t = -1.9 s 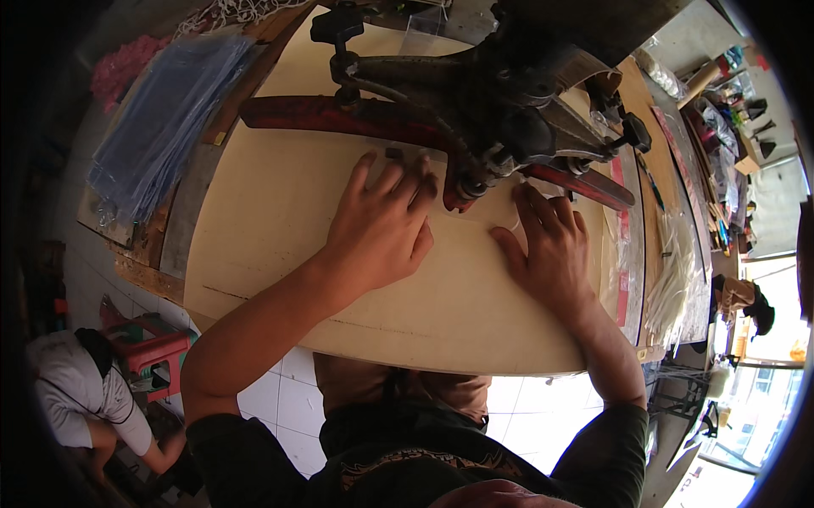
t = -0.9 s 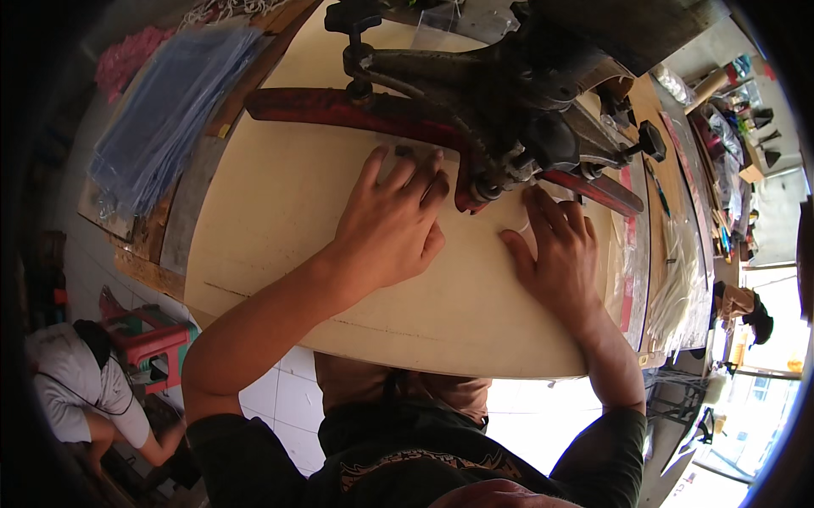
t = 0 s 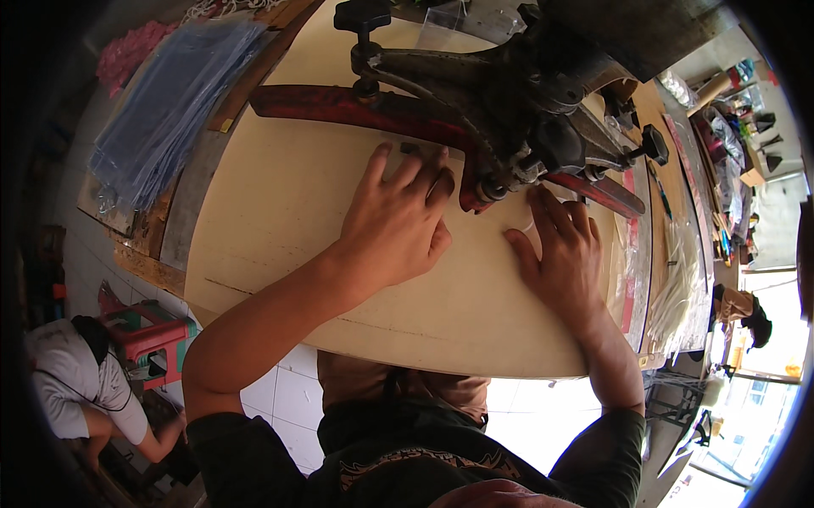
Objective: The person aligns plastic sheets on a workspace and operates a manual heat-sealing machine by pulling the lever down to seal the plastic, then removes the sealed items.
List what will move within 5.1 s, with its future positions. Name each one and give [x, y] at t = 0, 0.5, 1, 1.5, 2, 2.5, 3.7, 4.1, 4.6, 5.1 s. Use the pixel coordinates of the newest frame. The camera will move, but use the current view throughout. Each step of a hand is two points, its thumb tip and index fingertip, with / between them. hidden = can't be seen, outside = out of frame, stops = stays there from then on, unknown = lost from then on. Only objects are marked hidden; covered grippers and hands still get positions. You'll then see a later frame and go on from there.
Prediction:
right hand: [512, 234]/[538, 194] [512, 234]/[537, 193] [512, 234]/[537, 194] [513, 233]/[536, 196] [515, 230]/[537, 192] [516, 231]/[537, 191] [530, 224]/[540, 195] stops

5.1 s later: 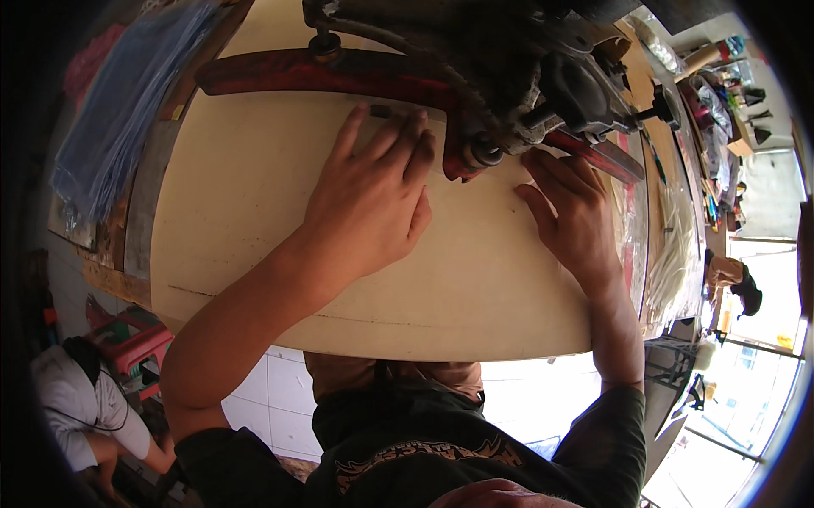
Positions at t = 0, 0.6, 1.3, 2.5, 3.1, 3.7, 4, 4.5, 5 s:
left hand: [412, 188]/[427, 133] [414, 189]/[423, 139] [410, 189]/[424, 139] [416, 184]/[423, 150] [424, 189]/[424, 154] [422, 188]/[424, 153] [422, 186]/[424, 154] [420, 186]/[424, 152] [416, 185]/[420, 161]

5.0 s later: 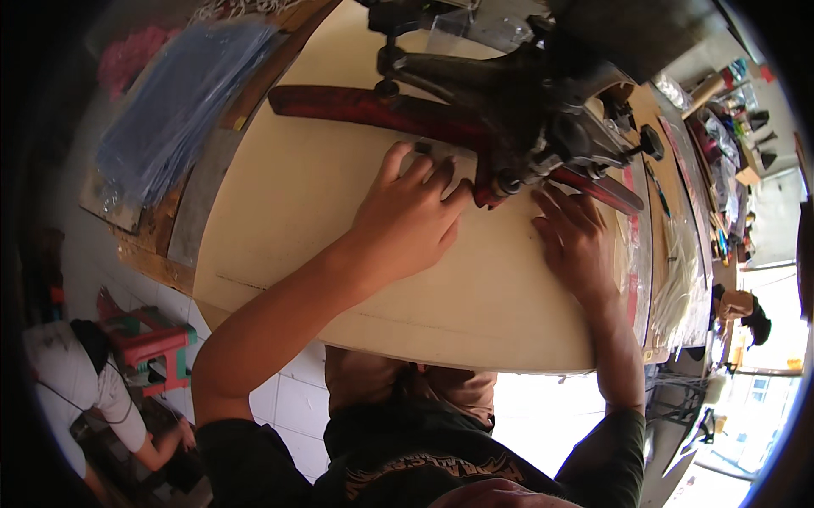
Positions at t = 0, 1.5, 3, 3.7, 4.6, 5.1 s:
clear plastic bag with handles: [521, 196] [516, 176] stops
left hand: [450, 213]/[455, 193] [286, 237]/[284, 217] [295, 251]/[287, 230] [294, 251]/[289, 230] unknown
right hand: [542, 223]/[541, 197] [603, 312]/[609, 308] stops

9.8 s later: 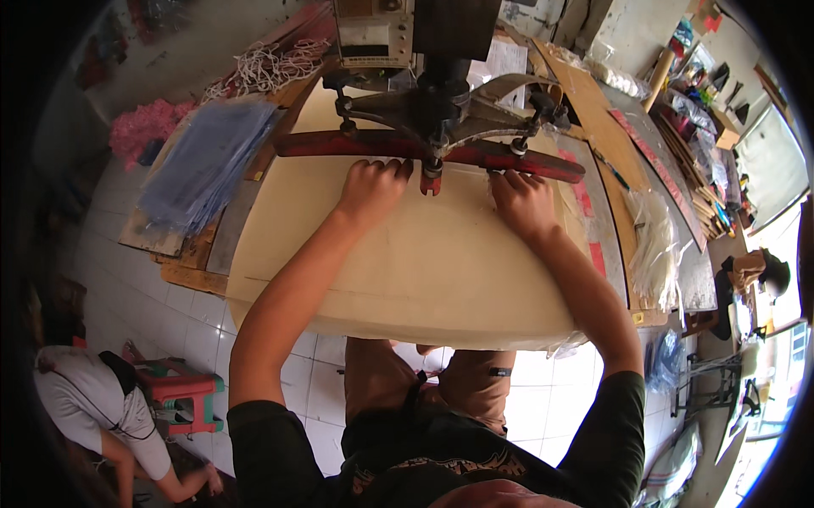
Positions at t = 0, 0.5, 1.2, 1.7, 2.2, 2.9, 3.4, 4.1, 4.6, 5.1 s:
clear plastic bag with handles: [455, 170] [454, 175] [455, 206] [469, 266] [489, 267] [458, 294] [437, 317] [447, 313] [452, 315] [454, 329]
left hand: [397, 174]/[400, 167] [403, 171]/[397, 175] [392, 231]/[396, 228] [370, 195]/[378, 175] [404, 65]/[390, 65] [374, 280]/[369, 200] [353, 301]/[330, 254] [355, 286]/[348, 249] [357, 294]/[351, 262] [353, 311]/[344, 281]
right hand: [499, 187]/[496, 179] [497, 195]/[493, 188] [511, 250]/[518, 251] [615, 231]/[621, 228] [677, 157]/[670, 131] [526, 228]/[521, 202] [529, 360]/[551, 272] [543, 308]/[544, 274] [555, 312]/[559, 283] [570, 326]/[567, 307]

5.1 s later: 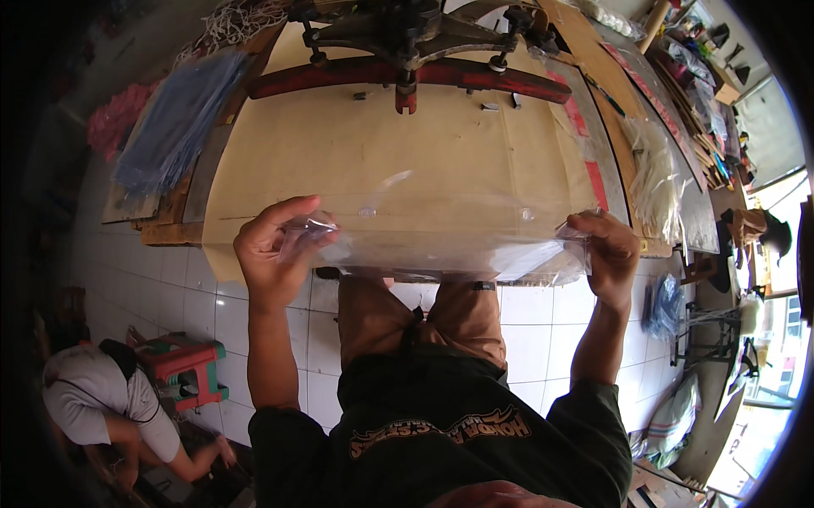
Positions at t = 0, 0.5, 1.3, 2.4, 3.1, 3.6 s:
clear plastic bag with handles: [439, 241] [446, 243] [452, 246] [405, 227] [289, 106] [303, 93]
left hand: [328, 232]/[314, 197] [332, 217]/[319, 191] [331, 180]/[351, 187] [386, 169]/[379, 150] [460, 285]/[471, 242] [357, 199]/[375, 169]
right hand: [571, 245]/[566, 220] [572, 214]/[570, 204] [570, 191]/[555, 196] [476, 149]/[470, 76] outside outside

